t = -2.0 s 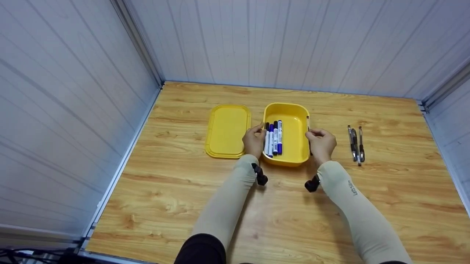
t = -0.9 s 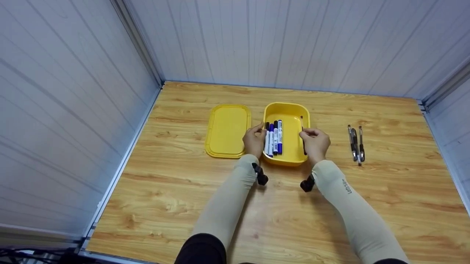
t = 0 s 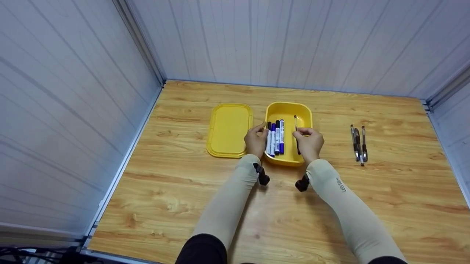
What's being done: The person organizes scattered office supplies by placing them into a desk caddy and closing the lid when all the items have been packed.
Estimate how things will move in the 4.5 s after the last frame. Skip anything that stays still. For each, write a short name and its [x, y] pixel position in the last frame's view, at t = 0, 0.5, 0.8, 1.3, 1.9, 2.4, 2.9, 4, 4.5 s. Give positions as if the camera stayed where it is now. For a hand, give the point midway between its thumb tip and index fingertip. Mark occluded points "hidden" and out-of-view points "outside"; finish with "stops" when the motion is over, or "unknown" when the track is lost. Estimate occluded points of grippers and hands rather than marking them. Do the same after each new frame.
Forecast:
slim black pen: [297, 135] [296, 134] [295, 134] [292, 134] [292, 134] [289, 135] [287, 135] stops
right hand: [294, 129] [293, 129] [291, 129] [289, 129] [288, 130] [287, 130] [284, 130] [283, 132] [282, 134]

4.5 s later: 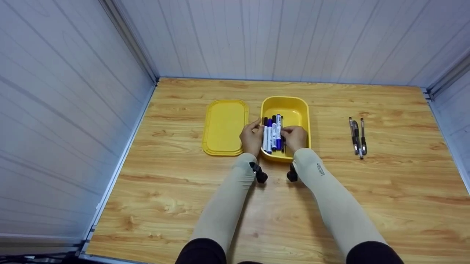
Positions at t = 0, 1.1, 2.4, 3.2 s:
right hand: [279, 129] [283, 124] [367, 118] [362, 134]

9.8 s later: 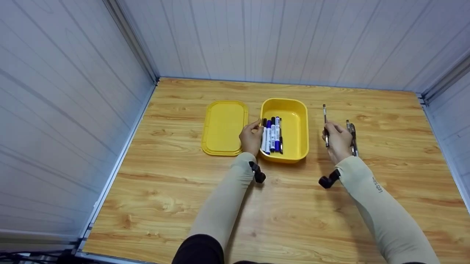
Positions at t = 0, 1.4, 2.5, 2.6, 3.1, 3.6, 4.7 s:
clear pen with black cap: [326, 125] [316, 128] [310, 128] [309, 128] [306, 127] [305, 127] [300, 126]
right hand: [323, 120] [312, 124] [307, 123] [307, 122] [304, 122] [301, 121] [298, 121]

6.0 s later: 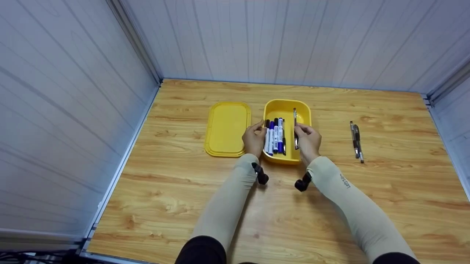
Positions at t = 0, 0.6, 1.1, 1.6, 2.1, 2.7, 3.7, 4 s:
clear pen with black cap: [296, 128] [292, 130] [290, 131] [287, 134] stops
right hand: [293, 124] [288, 126] [287, 127] [284, 130] stops

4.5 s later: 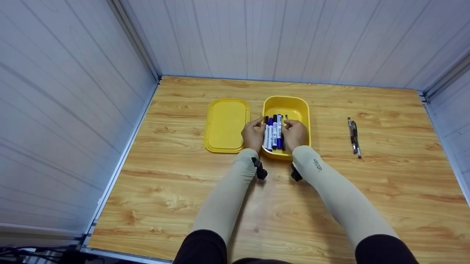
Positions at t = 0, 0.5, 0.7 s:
right hand: [280, 123] [291, 116] [295, 115]

